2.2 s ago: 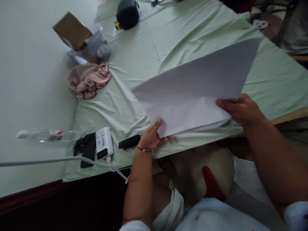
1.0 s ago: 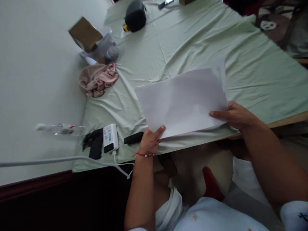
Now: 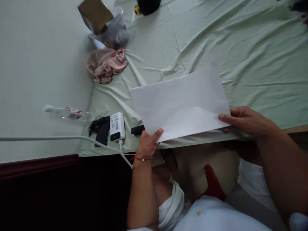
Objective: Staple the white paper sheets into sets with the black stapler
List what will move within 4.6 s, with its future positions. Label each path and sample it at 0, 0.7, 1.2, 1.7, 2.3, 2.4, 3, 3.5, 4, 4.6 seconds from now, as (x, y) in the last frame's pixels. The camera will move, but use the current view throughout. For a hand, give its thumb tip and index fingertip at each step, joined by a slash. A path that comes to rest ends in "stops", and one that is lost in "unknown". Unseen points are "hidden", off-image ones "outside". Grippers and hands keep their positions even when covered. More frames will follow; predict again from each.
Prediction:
stack of white paper sheets: (181, 105) (191, 101) (192, 103) (187, 105) (185, 103) (186, 105) (197, 98) (204, 105) (205, 96) (209, 91)
black stapler: (139, 130) (139, 130) (144, 129) (144, 129) (144, 129) (145, 130) (143, 128) (140, 128) stops
left hand: (166, 129)/(161, 125) (163, 129)/(160, 131) (137, 127)/(137, 128) (144, 126)/(146, 122) (150, 127)/(151, 123) (151, 128)/(152, 124) (142, 124)/(143, 121) (176, 119)/(175, 118) (173, 118)/(167, 124) (172, 115)/(167, 123)
right hand: (215, 119)/(219, 125) (212, 118)/(224, 121) (210, 117)/(223, 121) (203, 116)/(215, 121) (202, 116)/(212, 120) (201, 116)/(211, 119) (220, 113)/(225, 111) (232, 111)/(234, 110) (232, 102)/(236, 100) (231, 97)/(238, 98)

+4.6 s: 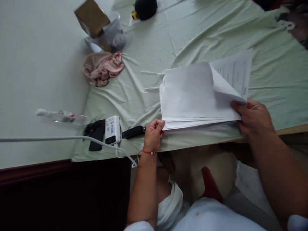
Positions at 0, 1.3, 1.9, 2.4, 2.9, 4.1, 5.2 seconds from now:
stack of white paper sheets: (203, 95) (204, 96) (204, 102) (208, 90) (202, 99) (199, 106) (199, 103)
left hand: (167, 119)/(162, 126) (167, 124)/(166, 118) (167, 114)/(166, 114) (162, 117)/(158, 113) (162, 110)/(160, 110) (160, 107)/(160, 106) (165, 119)/(157, 113)
right hand: (224, 101)/(231, 101) (227, 110)/(232, 105) (230, 114)/(230, 110) (231, 110)/(236, 105) (227, 105)/(228, 105) (226, 97)/(221, 104) (217, 114)/(224, 106)

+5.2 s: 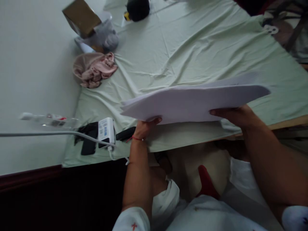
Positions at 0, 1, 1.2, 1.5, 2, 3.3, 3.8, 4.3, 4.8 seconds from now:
stack of white paper sheets: (193, 103) (186, 98) (187, 95) (193, 92) (188, 101) (189, 93) (187, 90) (186, 100) (180, 102)
left hand: (160, 119)/(152, 114) (157, 111)/(154, 116) (157, 113)/(155, 115) (158, 118)/(152, 111) (159, 116)/(153, 111) (157, 109)/(156, 113) (154, 111)/(152, 109) (156, 113)/(154, 110) (163, 111)/(161, 109)
right hand: (209, 112)/(216, 105) (206, 105)/(207, 106) (208, 104)/(210, 105) (209, 107)/(215, 98) (208, 108)/(210, 103) (210, 93)/(212, 100) (210, 99)/(212, 96) (210, 104)/(212, 98) (202, 111)/(205, 104)

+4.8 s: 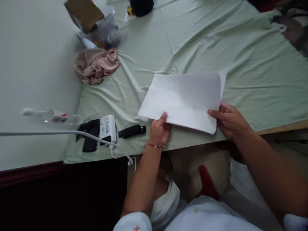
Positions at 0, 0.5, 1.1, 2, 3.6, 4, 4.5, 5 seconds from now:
stack of white paper sheets: (184, 101) (193, 133) (198, 122) (181, 115) (206, 96) (203, 102) (194, 107) (187, 104)
left hand: (167, 110)/(165, 108) (173, 131)/(172, 123) (184, 120)/(180, 117) (160, 107)/(156, 106) (166, 116)/(162, 112) (170, 119)/(166, 114) (167, 116)/(168, 118) (161, 119)/(160, 114)
right hand: (206, 111)/(209, 103) (221, 102)/(218, 102) (207, 119)/(208, 117) (218, 104)/(211, 113) (227, 106)/(237, 100) (219, 113)/(229, 106) (213, 113)/(217, 115) (208, 111)/(209, 106)

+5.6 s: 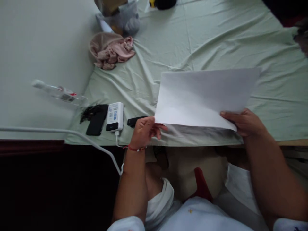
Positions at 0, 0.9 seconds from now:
stack of white paper sheets: (205, 99) (191, 105)
right hand: (219, 113)/(221, 109) (205, 117)/(208, 115)

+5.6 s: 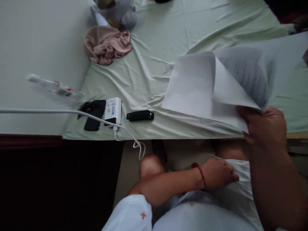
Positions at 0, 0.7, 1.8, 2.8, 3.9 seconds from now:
stack of white paper sheets: (217, 85) (206, 80) (219, 103) (219, 93) (215, 80)
left hand: (231, 175)/(228, 177) (220, 150)/(220, 146) (172, 103)/(167, 101) (181, 108)/(173, 113) (172, 103)/(166, 102)
right hand: (232, 104)/(244, 107) (223, 103)/(228, 102) (235, 110)/(242, 109) (240, 105)/(244, 102) (244, 102)/(249, 100)

